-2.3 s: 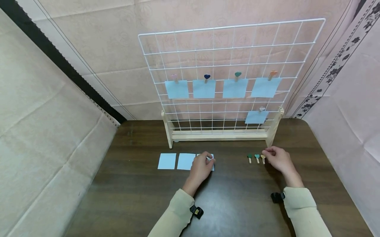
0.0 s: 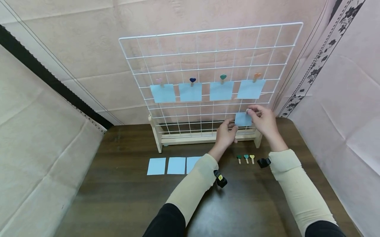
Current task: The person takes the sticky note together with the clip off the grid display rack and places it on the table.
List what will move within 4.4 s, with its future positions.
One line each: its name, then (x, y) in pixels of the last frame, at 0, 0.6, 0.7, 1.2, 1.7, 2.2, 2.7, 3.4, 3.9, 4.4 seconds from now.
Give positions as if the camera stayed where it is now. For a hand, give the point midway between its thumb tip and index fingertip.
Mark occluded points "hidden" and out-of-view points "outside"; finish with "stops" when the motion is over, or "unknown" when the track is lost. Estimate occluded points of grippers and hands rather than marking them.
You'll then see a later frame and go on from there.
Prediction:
light blue sticky note: (243, 119) (244, 120) (244, 120) (244, 120) (242, 122) (238, 127) (234, 130) (228, 139) (224, 148) (221, 154)
white heart clip: (248, 111) (248, 112) (248, 112) (248, 112) (251, 111) (256, 116) (257, 119) (258, 129) (258, 135) (259, 141)
left hand: (234, 122) (236, 123) (237, 123) (236, 123) (233, 125) (228, 129) (223, 133) (219, 142) (215, 150) (212, 155)
right hand: (247, 108) (245, 110) (246, 110) (246, 110) (249, 107) (254, 112) (255, 116) (257, 125) (256, 132) (257, 137)

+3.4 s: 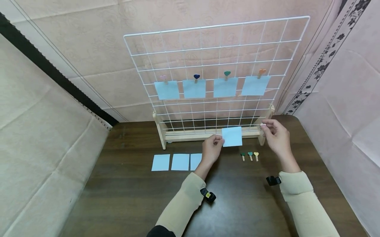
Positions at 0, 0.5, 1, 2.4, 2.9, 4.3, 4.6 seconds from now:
light blue sticky note: (232, 136) (228, 145) (225, 151) (221, 159) (218, 160) stops
white heart clip: (262, 126) (262, 133) (263, 138) (263, 148) (262, 150) (262, 155) (262, 155)
left hand: (223, 139) (219, 148) (216, 153) (212, 157) stops
right hand: (261, 123) (260, 129) (262, 134) (261, 144) (260, 147) (260, 151) (259, 150)

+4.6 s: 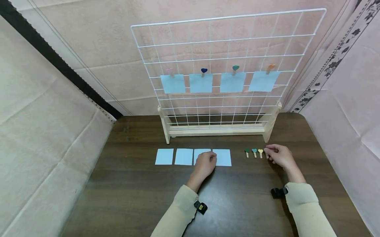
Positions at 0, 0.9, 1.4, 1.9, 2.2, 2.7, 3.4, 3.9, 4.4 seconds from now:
left hand: (215, 155) (206, 150) (189, 138) (179, 128) (176, 124) (170, 114) (165, 95) (162, 89) (164, 88)
right hand: (264, 148) (245, 138) (223, 131) (205, 124) (198, 118) (187, 101) (171, 75) (167, 68) (166, 69)

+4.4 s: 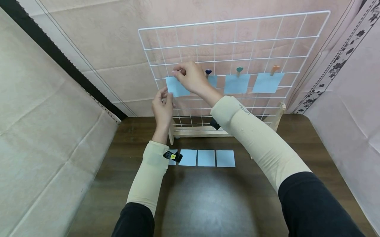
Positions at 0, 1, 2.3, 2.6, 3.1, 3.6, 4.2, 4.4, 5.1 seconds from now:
light blue sticky note: (178, 87) (177, 87) (171, 99) (173, 104) (170, 111) (172, 120) (173, 128) (172, 131) (168, 142)
pink heart clip: (175, 73) (176, 74) (186, 81) (193, 83) (199, 88) (211, 96) (223, 106) (226, 109) (237, 125)
left hand: (168, 89) (166, 88) (160, 101) (161, 106) (160, 113) (162, 122) (163, 130) (162, 132) (157, 143)
right hand: (171, 71) (172, 73) (182, 78) (189, 81) (195, 85) (207, 94) (219, 105) (222, 108) (233, 122)

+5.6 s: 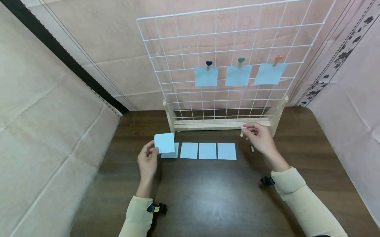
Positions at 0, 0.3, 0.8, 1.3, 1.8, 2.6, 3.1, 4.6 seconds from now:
light blue sticky note: (164, 143) (163, 150) (163, 158) (165, 167) (167, 169) (167, 170) (167, 169) (160, 170)
pink heart clip: (243, 130) (246, 137) (250, 143) (252, 149) (252, 151) (253, 155) stops
left hand: (154, 145) (153, 151) (152, 158) (156, 166) (158, 169) (158, 168) (158, 167) (178, 142)
right hand: (241, 128) (244, 135) (249, 141) (251, 146) (250, 149) (252, 153) (252, 153) (231, 117)

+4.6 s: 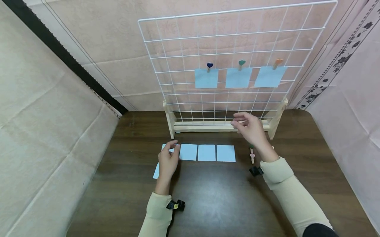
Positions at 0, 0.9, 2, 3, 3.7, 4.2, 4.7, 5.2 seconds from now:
light blue sticky note: (207, 78) (207, 78) (207, 78) (205, 79) (205, 80) (203, 82) (198, 87) (195, 93)
navy heart clip: (210, 67) (210, 67) (210, 67) (209, 66) (210, 64) (220, 63) (227, 70) (235, 80)
left hand: (177, 143) (185, 119) (193, 91) (197, 82) (194, 83) (192, 87) (188, 92) (185, 98)
right hand: (231, 119) (222, 92) (210, 64) (205, 64) (206, 63) (216, 61) (224, 67) (233, 76)

